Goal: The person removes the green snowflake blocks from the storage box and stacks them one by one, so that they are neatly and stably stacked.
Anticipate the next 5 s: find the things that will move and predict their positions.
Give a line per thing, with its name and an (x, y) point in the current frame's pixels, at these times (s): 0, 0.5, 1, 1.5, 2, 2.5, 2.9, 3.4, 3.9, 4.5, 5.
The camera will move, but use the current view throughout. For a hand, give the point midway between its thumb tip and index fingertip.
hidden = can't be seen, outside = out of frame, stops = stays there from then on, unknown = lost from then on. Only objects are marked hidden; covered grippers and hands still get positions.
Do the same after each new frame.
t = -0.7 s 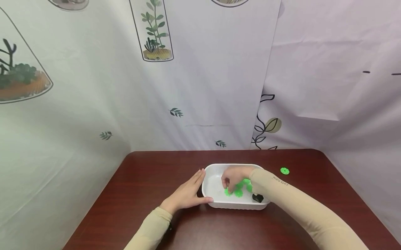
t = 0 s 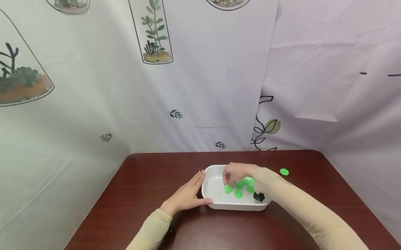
green snowflake block: (228, 189) (227, 179) (240, 163) (259, 150) (274, 149) (284, 154) (286, 161) (285, 168) stops
right hand: (226, 188) (226, 178) (239, 162) (260, 149) (276, 148) (286, 154) (288, 160) (288, 168) (288, 171) (287, 171) (283, 172)

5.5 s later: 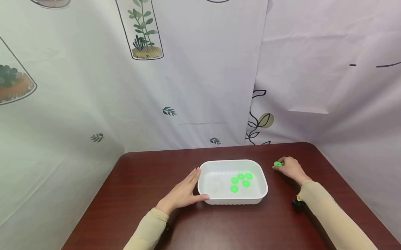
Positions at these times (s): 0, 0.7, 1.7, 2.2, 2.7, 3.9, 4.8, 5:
right hand: (277, 166) (276, 166) (263, 146) (244, 150) (235, 162) (238, 181) (239, 183) (238, 185)

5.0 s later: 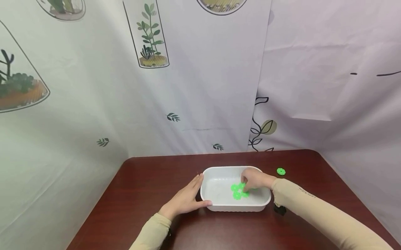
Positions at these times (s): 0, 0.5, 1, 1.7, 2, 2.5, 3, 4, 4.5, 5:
green snowflake block: (242, 186) (241, 189) (241, 189) (242, 180) (247, 169) (269, 157) (280, 162) (281, 169) stops
right hand: (241, 190) (242, 191) (241, 193) (240, 184) (247, 173) (269, 161) (281, 166) (282, 173) (283, 172) (277, 148)

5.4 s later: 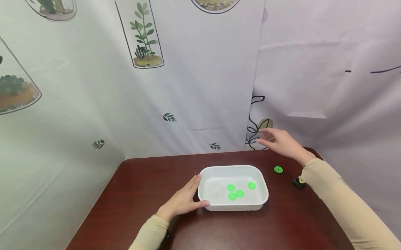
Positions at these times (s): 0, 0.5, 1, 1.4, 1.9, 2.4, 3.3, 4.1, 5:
green snowflake block: (252, 185) (252, 185) (252, 185) (252, 185) (251, 185) (249, 185) (250, 186) (251, 186) (252, 173)
right hand: (257, 137) (239, 145) (236, 167) (238, 180) (243, 188) (247, 190) (250, 190) (251, 191) (250, 175)

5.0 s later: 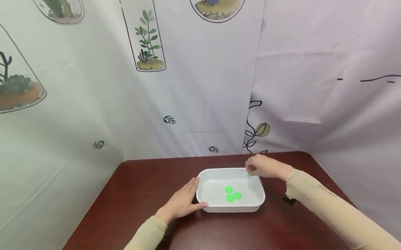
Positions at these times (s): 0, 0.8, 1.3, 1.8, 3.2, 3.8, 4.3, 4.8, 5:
green snowflake block: (249, 174) (261, 153) (268, 152) (272, 155) (278, 166) (279, 167) (278, 168) (275, 169) (275, 170)
right hand: (248, 176) (262, 155) (270, 153) (275, 155) (282, 165) (282, 167) (280, 168) (277, 170) (277, 171)

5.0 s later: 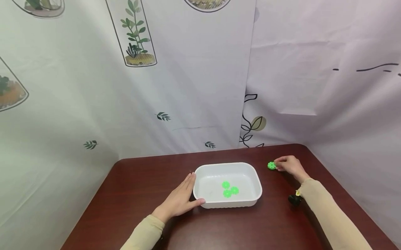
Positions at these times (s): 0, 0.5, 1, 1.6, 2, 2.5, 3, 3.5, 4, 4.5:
right hand: (274, 165) (274, 165) (275, 164) (265, 152) (250, 154) (238, 169) (232, 184) (231, 191) stops

